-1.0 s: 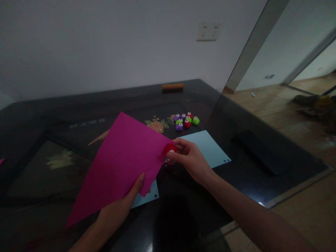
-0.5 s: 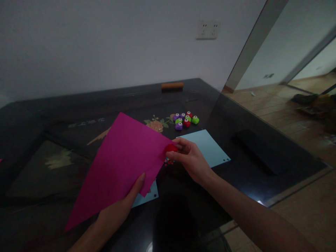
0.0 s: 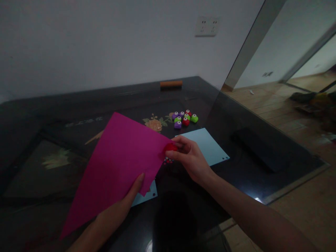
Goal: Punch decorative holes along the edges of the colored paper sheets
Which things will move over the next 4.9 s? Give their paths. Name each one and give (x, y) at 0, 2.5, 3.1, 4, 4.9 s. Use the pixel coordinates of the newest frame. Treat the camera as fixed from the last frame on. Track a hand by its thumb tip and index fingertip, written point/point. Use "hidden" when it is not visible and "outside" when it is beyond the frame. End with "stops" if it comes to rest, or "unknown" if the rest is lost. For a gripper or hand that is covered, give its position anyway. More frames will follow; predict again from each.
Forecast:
magenta paper sheet: (120, 161) hidden (142, 212) (140, 220) (141, 221)
red craft punch: (170, 149) (168, 149) (169, 167) (173, 199) (174, 201)
right hand: (165, 154)/(168, 145) (166, 163)/(165, 142) (170, 182)/(172, 164) (183, 208)/(168, 211) (191, 207)/(173, 206)

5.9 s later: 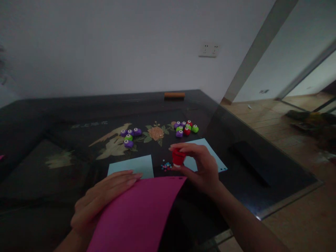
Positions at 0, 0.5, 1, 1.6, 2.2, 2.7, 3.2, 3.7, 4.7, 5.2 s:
magenta paper sheet: (135, 213) (133, 153) (125, 146) (123, 147) (125, 145) (134, 151) (132, 153) (132, 150) (137, 152) (139, 156)
red craft punch: (178, 157) (186, 136) (191, 125) (181, 127) (173, 129) stops
left hand: (113, 198)/(132, 182) (138, 172)/(140, 171) (136, 171)/(136, 169) (134, 170)/(135, 168) (132, 167)/(134, 168) (138, 172)/(138, 173) (138, 173)/(139, 176) (138, 170)/(139, 171) (140, 170)/(141, 175) (139, 168)/(135, 161)
right hand: (174, 170)/(181, 152) (185, 140)/(188, 131) (190, 124)/(190, 121) (169, 128)/(170, 127) (172, 137)/(169, 142) (166, 162)/(169, 158) (169, 157)/(172, 159) (169, 157)/(170, 161) (169, 160)/(170, 164) (168, 160)/(169, 164)

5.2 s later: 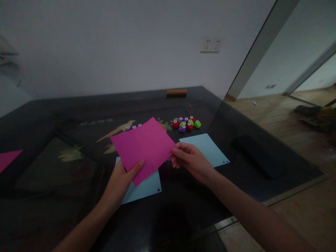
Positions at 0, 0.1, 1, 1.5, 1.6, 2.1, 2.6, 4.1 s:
magenta paper sheet: (144, 148) (144, 150) (136, 170) (136, 170) (136, 171) (135, 170) (140, 165) (172, 132)
left hand: (144, 159)/(140, 153) (137, 154)/(128, 143) (154, 170)/(157, 174) (157, 174)/(158, 178) (157, 175)/(158, 178) (157, 175)/(157, 179) (155, 173)/(154, 179) (158, 170)/(158, 172)
right hand: (171, 150)/(172, 155) (171, 150)/(172, 155) (157, 170)/(160, 172) (155, 175)/(159, 177) (156, 175)/(159, 177) (156, 174)/(161, 177) (156, 172)/(161, 175) (192, 132)/(192, 134)

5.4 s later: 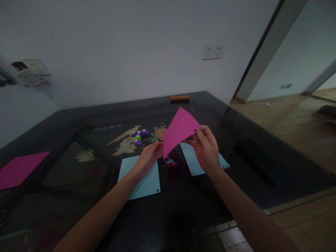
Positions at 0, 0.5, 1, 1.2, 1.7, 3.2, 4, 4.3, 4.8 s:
magenta paper sheet: (179, 129) (165, 128) (158, 124) (159, 123) (161, 127) (202, 147) (204, 155) stops
left hand: (161, 143)/(166, 144) (154, 139)/(150, 131) (146, 134)/(144, 128) (146, 134)/(145, 127) (148, 136)/(147, 130) (186, 148)/(187, 150) (190, 158)/(192, 156) (202, 177)/(202, 162) (200, 174)/(201, 163)
right hand: (197, 130)/(197, 131) (188, 133)/(185, 132) (179, 138)/(181, 140) (179, 140)/(182, 144) (179, 142)/(180, 141) (215, 144)/(214, 143) (216, 150)/(215, 148) (216, 150)/(215, 147) (215, 148)/(216, 147)

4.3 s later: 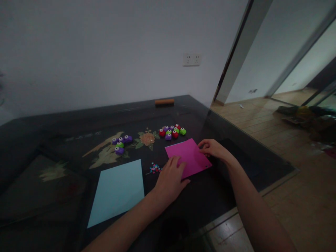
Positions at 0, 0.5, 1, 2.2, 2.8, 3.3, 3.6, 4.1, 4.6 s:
light blue paper sheet: (119, 188) (119, 188) (119, 188) (119, 188) (118, 189) (118, 188) (117, 187) (115, 188) (114, 175)
left hand: (188, 180)/(187, 165) (185, 177)/(186, 166) (187, 178)/(188, 165) (120, 181)/(118, 165) (121, 182)/(119, 164) (121, 181)/(119, 164) (121, 180)/(118, 164) (116, 174)/(116, 166) (106, 168)/(109, 165)
right hand: (199, 152)/(199, 149) (198, 149)/(199, 148) (199, 148)/(200, 148) (132, 182)/(133, 159) (131, 183)/(133, 162) (132, 179)/(129, 157) (132, 179)/(129, 159) (134, 164)/(132, 164) (137, 157)/(138, 155)

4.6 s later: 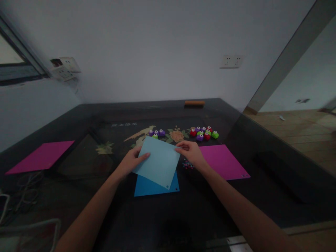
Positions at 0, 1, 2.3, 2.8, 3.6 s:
light blue paper sheet: (158, 161) (166, 142) (202, 128) (202, 128) (198, 130)
purple craft punch: hidden hidden (153, 139) (167, 140) (177, 153)
left hand: (151, 153)/(150, 152) (144, 146)/(146, 151) (158, 142)/(152, 141) (173, 143)/(170, 140) (179, 150)/(178, 147)
right hand: (175, 150)/(176, 148) (175, 152)/(178, 154) (202, 145)/(203, 141) (202, 143)/(204, 140) (198, 146)/(200, 142)

